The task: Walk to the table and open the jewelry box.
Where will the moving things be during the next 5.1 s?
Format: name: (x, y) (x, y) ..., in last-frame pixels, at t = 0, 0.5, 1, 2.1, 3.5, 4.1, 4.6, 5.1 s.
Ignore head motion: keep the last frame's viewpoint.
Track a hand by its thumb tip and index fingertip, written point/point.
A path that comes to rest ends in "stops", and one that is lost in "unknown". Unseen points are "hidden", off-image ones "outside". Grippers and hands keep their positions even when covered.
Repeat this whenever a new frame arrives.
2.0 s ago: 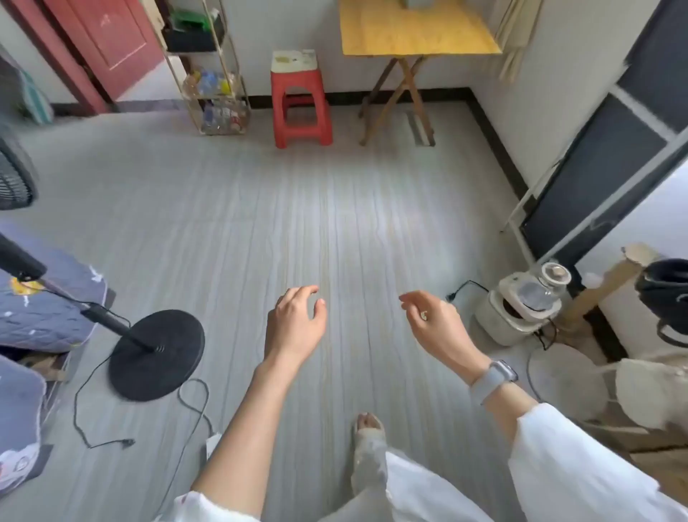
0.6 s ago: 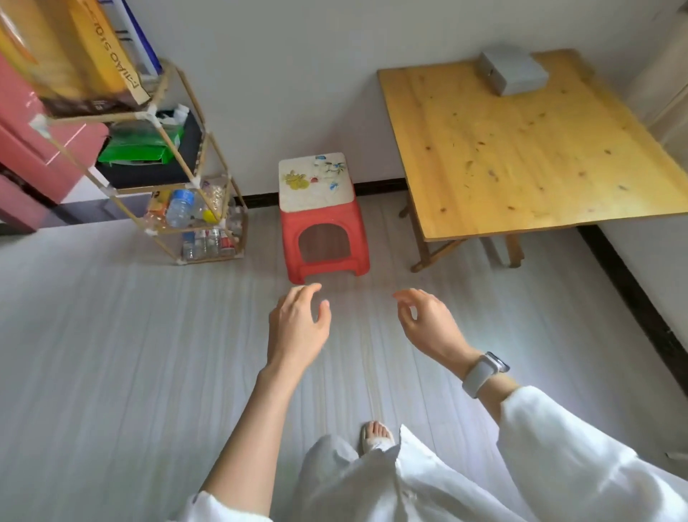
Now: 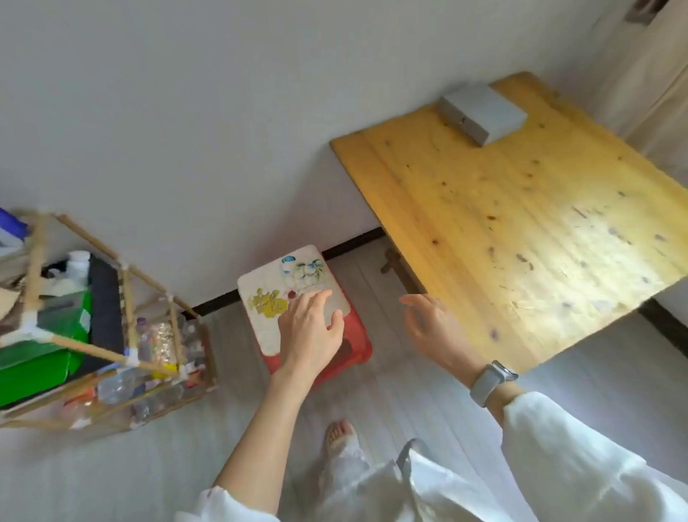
gray jewelry box: (483, 112) (483, 112) (483, 112) (483, 112) (449, 137) (448, 138) (446, 138) (442, 127)
left hand: (335, 309)/(327, 291) (446, 209)/(443, 198) (459, 158)/(458, 151) (436, 146)/(442, 140) (417, 131)/(418, 114) (414, 136)/(415, 118) (414, 134)/(411, 118) (432, 100)/(430, 75)
right hand: (408, 309)/(400, 298) (491, 220)/(489, 214) (505, 175)/(503, 173) (455, 152)/(455, 152) (433, 154)/(448, 143) (426, 145)/(435, 139) (446, 156)/(467, 149) (470, 122)/(491, 108)

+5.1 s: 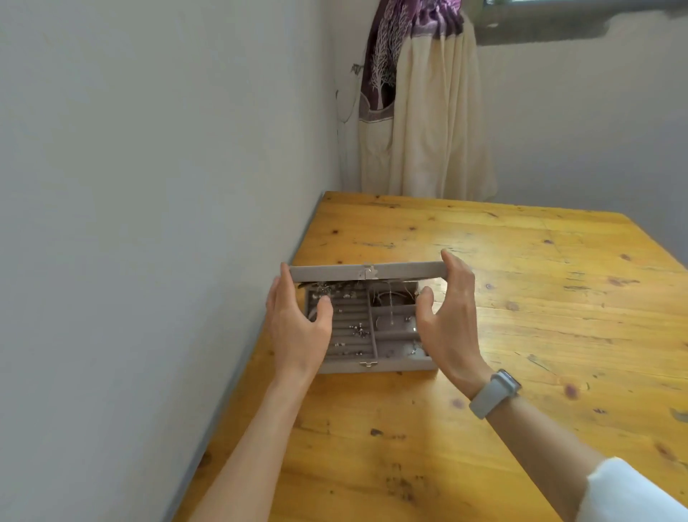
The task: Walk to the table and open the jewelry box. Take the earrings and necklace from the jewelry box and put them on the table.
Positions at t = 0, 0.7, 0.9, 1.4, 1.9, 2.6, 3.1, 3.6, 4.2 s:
gray jewelry box: (368, 317) (367, 287) stops
blue feather earrings: hidden (327, 238) (327, 238) hidden hidden (402, 294) (466, 403) (483, 368) (485, 352)
left hand: (324, 294)/(281, 260) (303, 211)/(305, 191) (305, 213)/(308, 196) (301, 213)/(306, 191) (299, 211)/(305, 189) (329, 276)/(332, 255) (463, 377)/(497, 400) (489, 372)/(475, 377) (506, 396)/(494, 366)
right hand: (427, 287)/(442, 249) (397, 225)/(399, 196) (345, 219)/(342, 220) (324, 222)/(329, 225) (330, 213)/(331, 216) (409, 254)/(406, 257) (482, 365)/(483, 368) (488, 340)/(494, 352) (517, 349)/(498, 338)

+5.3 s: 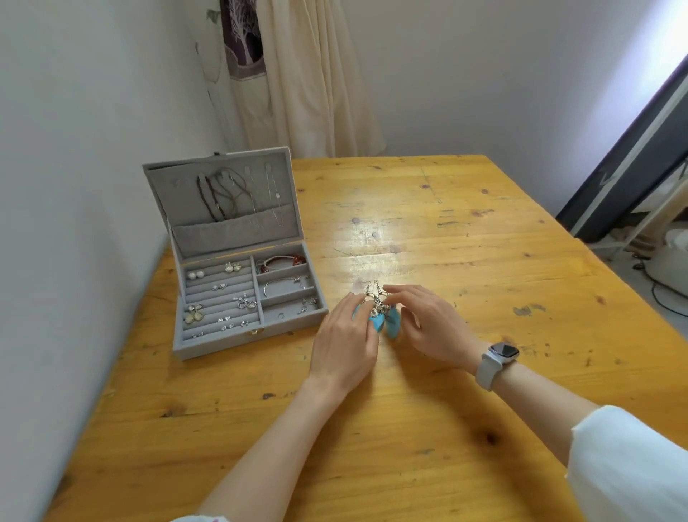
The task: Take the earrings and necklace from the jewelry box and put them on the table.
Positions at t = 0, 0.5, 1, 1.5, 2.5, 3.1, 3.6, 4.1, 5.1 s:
dark red beaded necklace: (209, 198) (209, 198) (209, 198) (200, 190) (284, 149) (370, 233) (357, 228) (319, 245) (318, 277)
left hand: (372, 320)/(372, 301) (212, 193)/(207, 162) (176, 199)/(156, 148) (170, 199)/(153, 148) (256, 175)/(320, 194) (315, 261)/(317, 255) (271, 229)/(278, 226) (243, 254)/(255, 248) (268, 279)/(267, 274)
right hand: (404, 311)/(385, 305) (273, 194)/(262, 189) (211, 192)/(220, 187) (199, 161)/(201, 164) (307, 40)/(307, 35) (462, 163)/(464, 164) (441, 178)/(441, 175) (393, 191)/(392, 188) (376, 197)/(368, 184)

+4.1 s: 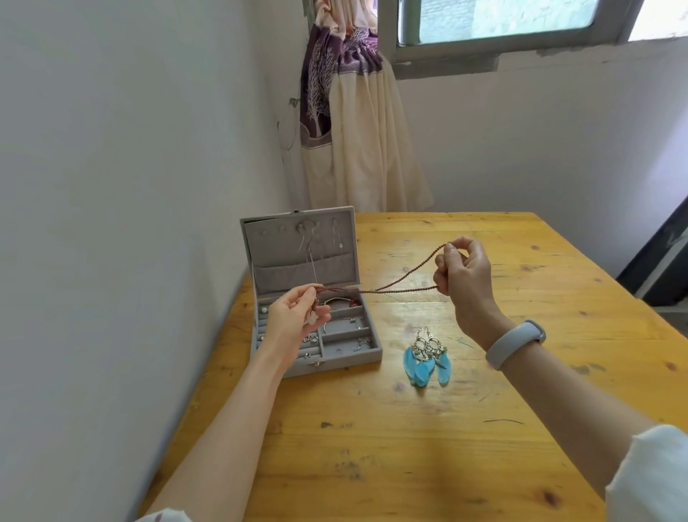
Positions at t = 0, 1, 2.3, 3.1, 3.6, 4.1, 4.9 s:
dark red beaded necklace: (382, 290) (381, 318) (520, 364) (479, 366) (469, 375) (464, 365) (464, 365)
brown cord necklace with white pendant: (308, 243) (308, 243) (308, 243) (308, 243) (308, 243) (308, 243) (312, 263)
left hand: (313, 293)/(324, 289) (332, 317)/(330, 313) (513, 384)/(527, 380) (478, 411)/(474, 386) (488, 443)/(481, 393) (347, 280)/(348, 267) (270, 245)/(256, 205)
right hand: (447, 247)/(447, 245) (432, 251)/(427, 241) (534, 272)/(519, 268) (475, 326)/(464, 310) (447, 333)/(436, 311) (393, 265)/(378, 259) (302, 216)/(301, 223)

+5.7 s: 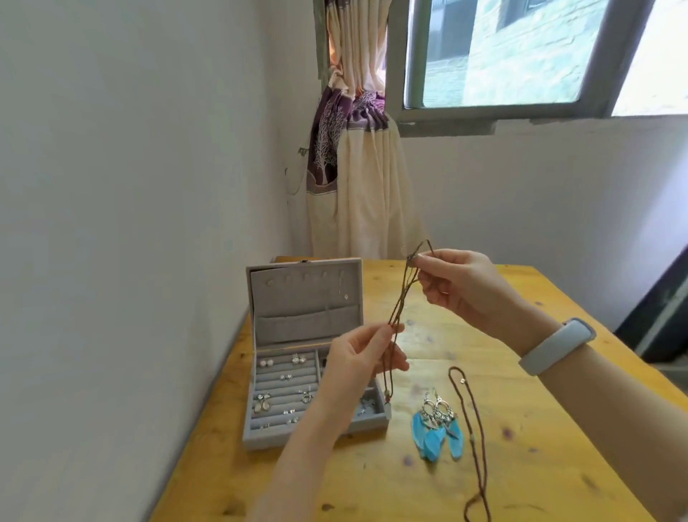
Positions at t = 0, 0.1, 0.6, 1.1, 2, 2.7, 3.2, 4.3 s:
brown cord necklace with white pendant: (399, 314) (436, 341) (549, 444) (531, 437) (518, 420) stops
thin silver chain necklace with beads: hidden hidden hidden hidden (353, 291) (338, 290) (327, 289) (433, 379)
left hand: (392, 329)/(404, 328) (424, 364)/(435, 365) (550, 483)/(536, 446) (542, 520)/(533, 499) (418, 374)/(418, 364) (285, 296)/(278, 258) (289, 296)/(279, 254) (413, 378)/(447, 396)
right hand: (413, 260)/(407, 268) (461, 284)/(456, 291) (556, 376)/(554, 382) (522, 396)/(513, 370) (445, 336)/(431, 332) (332, 284)/(337, 286) (336, 267)/(338, 269) (442, 306)/(446, 309)

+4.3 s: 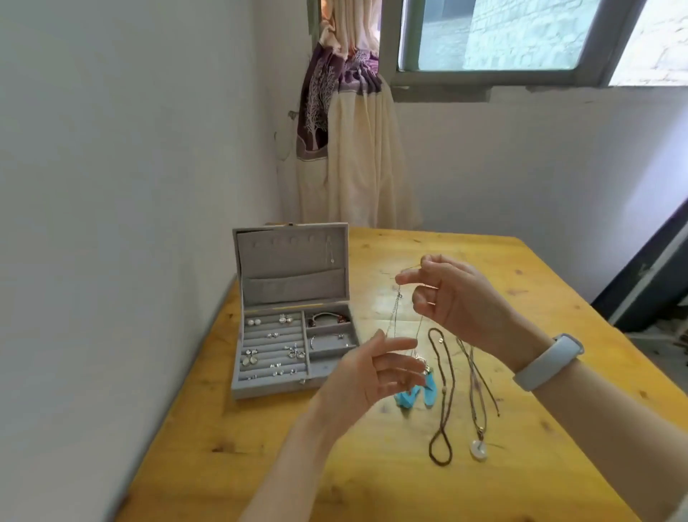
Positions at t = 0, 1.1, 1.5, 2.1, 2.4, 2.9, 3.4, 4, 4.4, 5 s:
thin silver chain necklace with beads: (404, 326) (547, 408) (542, 407) (530, 401) (504, 383) (503, 396) (508, 368) stops
thin silver necklace with small pendant: (330, 250) (330, 250) (330, 250) (330, 250) (330, 250) (330, 250) (330, 250) (330, 250) (328, 245) (330, 227)
left hand: (389, 331)/(420, 347) (516, 453)/(511, 418) (511, 436)/(511, 426) (533, 424)/(531, 409) (530, 442)/(517, 432) (528, 461)/(515, 428) (516, 428)/(507, 405) (308, 241)/(305, 209) (295, 256)/(295, 218) (299, 235)/(295, 206)
right hand: (418, 263)/(422, 266) (610, 374)/(591, 344) (580, 379)/(572, 364) (547, 356)/(537, 352) (511, 340)/(498, 336) (510, 369)/(499, 341) (508, 349)/(489, 326) (356, 245)/(349, 242) (330, 247)/(334, 251) (339, 180)/(339, 184)

